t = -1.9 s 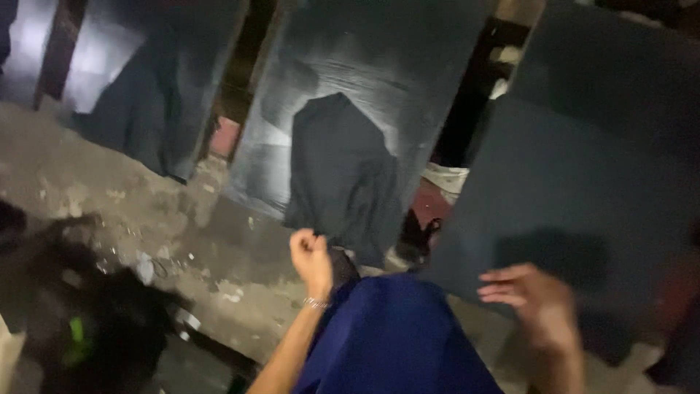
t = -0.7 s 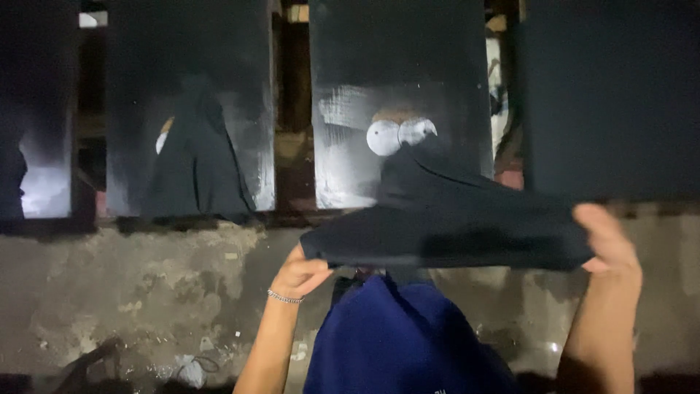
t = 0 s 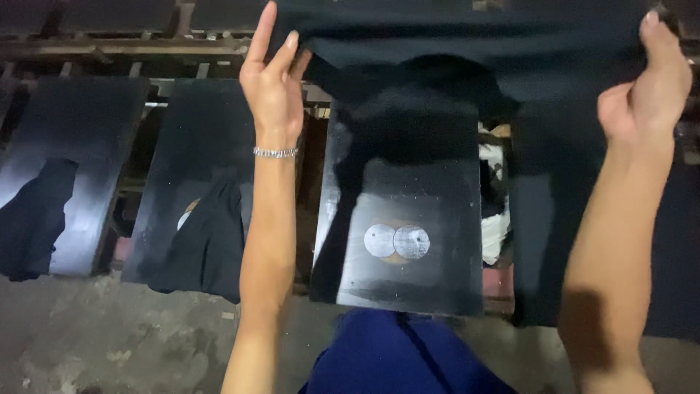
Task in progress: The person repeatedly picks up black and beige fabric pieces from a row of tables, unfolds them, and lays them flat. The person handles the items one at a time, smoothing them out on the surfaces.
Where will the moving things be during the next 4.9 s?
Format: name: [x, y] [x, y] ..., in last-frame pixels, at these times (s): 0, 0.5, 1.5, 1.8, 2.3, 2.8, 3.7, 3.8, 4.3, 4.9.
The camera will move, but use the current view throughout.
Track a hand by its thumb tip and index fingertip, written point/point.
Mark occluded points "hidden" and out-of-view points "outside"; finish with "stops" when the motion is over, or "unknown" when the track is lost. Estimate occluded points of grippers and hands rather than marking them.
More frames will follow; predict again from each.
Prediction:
black fabric piece: [459, 49] [398, 132] [397, 234] [400, 235] [401, 229] [403, 231] [388, 226] stops
black fabric piece: [206, 246] [206, 246] [206, 246] [206, 246] [206, 246] [206, 246] [206, 246] [206, 246] [208, 260] [138, 312]
left hand: [293, 43]/[270, 10] [326, 180]/[308, 163] [307, 310]/[294, 288] [315, 315]/[302, 294] [316, 230]/[308, 222] [317, 152]/[316, 153] [244, 287]/[242, 301] [221, 317]/[222, 315] [180, 306]/[201, 295] [82, 337]/[80, 328]
right hand: [646, 18]/[653, 9] [495, 187]/[501, 188] [509, 314]/[509, 316] [505, 322]/[506, 324] [478, 238]/[472, 251] [495, 163]/[495, 162] [373, 242]/[366, 248] [282, 270]/[283, 279] [231, 263]/[255, 265] [269, 304]/[268, 312]

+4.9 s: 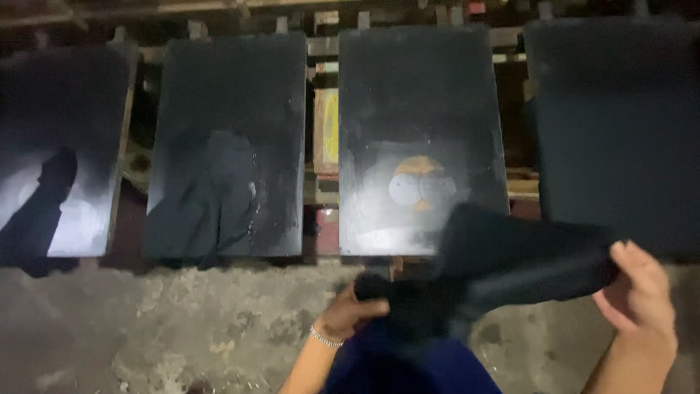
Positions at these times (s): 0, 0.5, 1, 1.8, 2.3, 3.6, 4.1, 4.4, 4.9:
black fabric piece: [492, 268] [463, 54] [431, 33] [425, 141] [427, 179] [421, 179] [424, 178] [414, 170] [414, 170]
left hand: [386, 307]/[379, 298] [381, 32]/[377, 26] [354, 71]/[317, 67] [346, 208]/[329, 194] [346, 257]/[328, 239] [331, 116]/[331, 120] [334, 105]/[333, 104] [313, 135]/[309, 124] [199, 267]/[174, 258]
right hand: [613, 248]/[628, 254] outside [529, 67]/[541, 70] [525, 200]/[527, 211] [536, 245]/[537, 255] [497, 100]/[495, 108] [504, 105]/[504, 110] [521, 101]/[520, 103] [224, 256]/[268, 244]

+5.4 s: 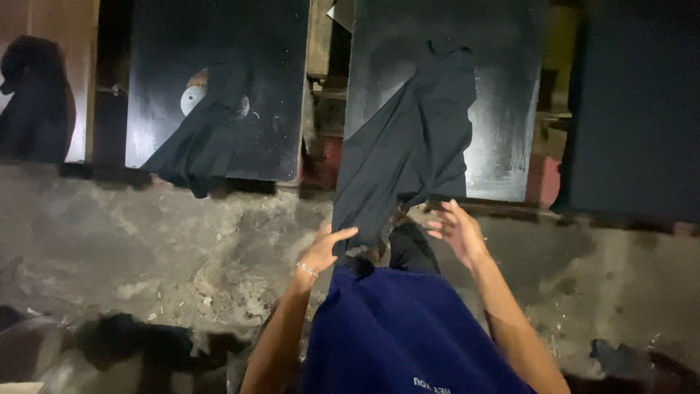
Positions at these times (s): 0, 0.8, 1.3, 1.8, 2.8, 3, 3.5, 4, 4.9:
black fabric piece: [405, 153] [469, 106] outside outside [447, 99] [446, 105] [443, 111] [446, 104] [446, 104]
left hand: [360, 235]/[358, 227] [328, 138]/[326, 102] outside [352, 40]/[337, 23] [338, 179]/[327, 160] [337, 185]/[326, 168] [342, 196]/[331, 178] [436, 109]/[415, 79] [246, 220]/[258, 224]
right hand: [451, 202]/[443, 206] [655, 61]/[644, 53] outside [574, 50]/[563, 63] [551, 196]/[544, 205] [550, 200]/[540, 207] [531, 212]/[520, 219] [449, 116]/[477, 84] [283, 203]/[293, 221]

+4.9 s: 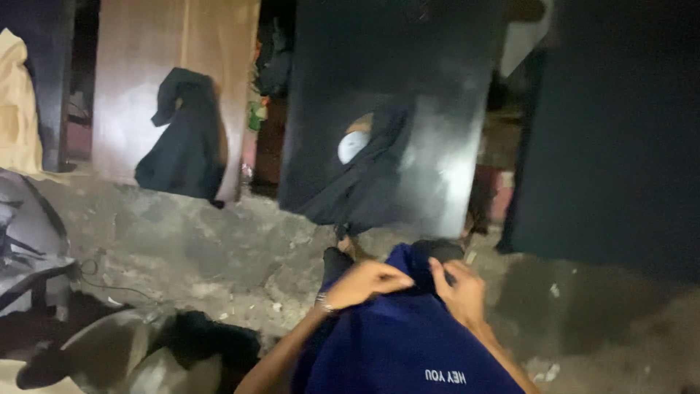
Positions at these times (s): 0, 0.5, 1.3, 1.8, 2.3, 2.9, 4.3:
black fabric piece: [359, 181] [347, 201] [401, 149] outside [395, 32] [378, 120] [385, 137]
left hand: [407, 285]/[411, 285] [309, 243]/[309, 244] [266, 147]/[255, 113] outside [291, 83]/[278, 66] [274, 179]/[264, 160] [296, 36]/[295, 32]
right hand: [434, 263]/[440, 282] [369, 233]/[388, 239] [594, 85]/[586, 95] outside [490, 105]/[504, 115] [482, 206]/[482, 218] [503, 55]/[517, 65]

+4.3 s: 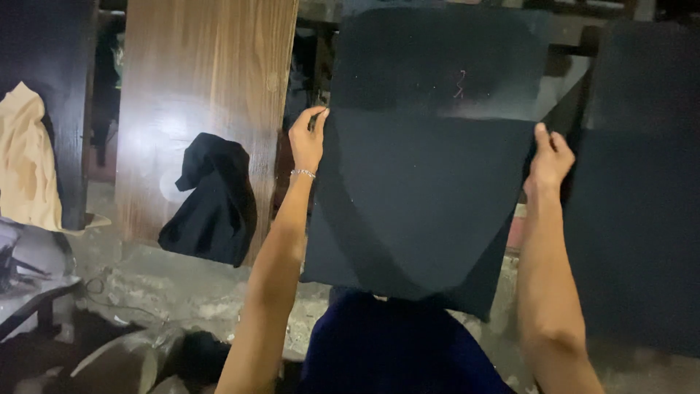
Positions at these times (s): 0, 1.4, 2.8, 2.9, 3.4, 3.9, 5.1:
black fabric piece: [416, 208] [398, 205] stops
black fabric piece: [211, 202] [211, 202] [160, 336] [170, 337] [127, 100] [196, 30] [181, 181]
left hand: [327, 111]/[326, 106] [197, 251]/[180, 237] [67, 292]/[92, 281] [15, 278]/[37, 270] outside [108, 75]/[101, 70] [90, 247]/[89, 229]
right hand: [536, 125]/[549, 132] [226, 237]/[252, 244] [283, 384]/outside [312, 384]/[344, 385] [198, 69]/[276, 70] [297, 109]/[312, 100] [291, 259]/[294, 265]

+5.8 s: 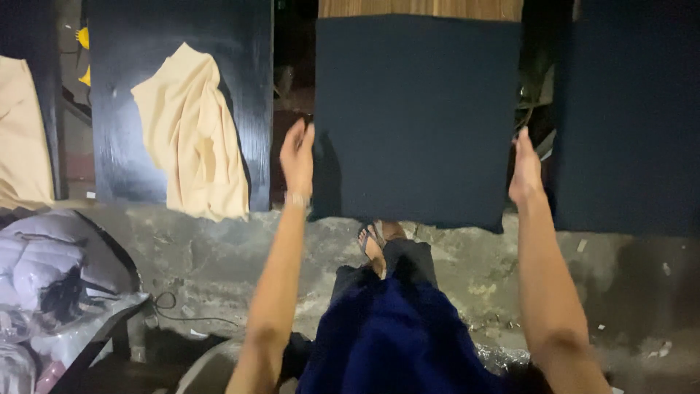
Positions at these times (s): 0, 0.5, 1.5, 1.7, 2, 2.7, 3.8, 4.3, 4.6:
left hand: [314, 128]/[303, 121] [311, 30]/[301, 26] [282, 71]/[276, 66] [253, 137]/[247, 127] [192, 244]/[194, 235] [219, 210]/[224, 203] [256, 189]/[261, 179] [351, 188]/[345, 157] [351, 175]/[332, 148]
right hand: [525, 118]/[511, 131] [527, 45]/[537, 46] [342, 169]/[355, 129] [279, 229]/[273, 183] [330, 136]/[352, 100] [308, 171]/[345, 139] [348, 150]/[399, 136] [583, 132]/[624, 130] [517, 143]/[537, 134]

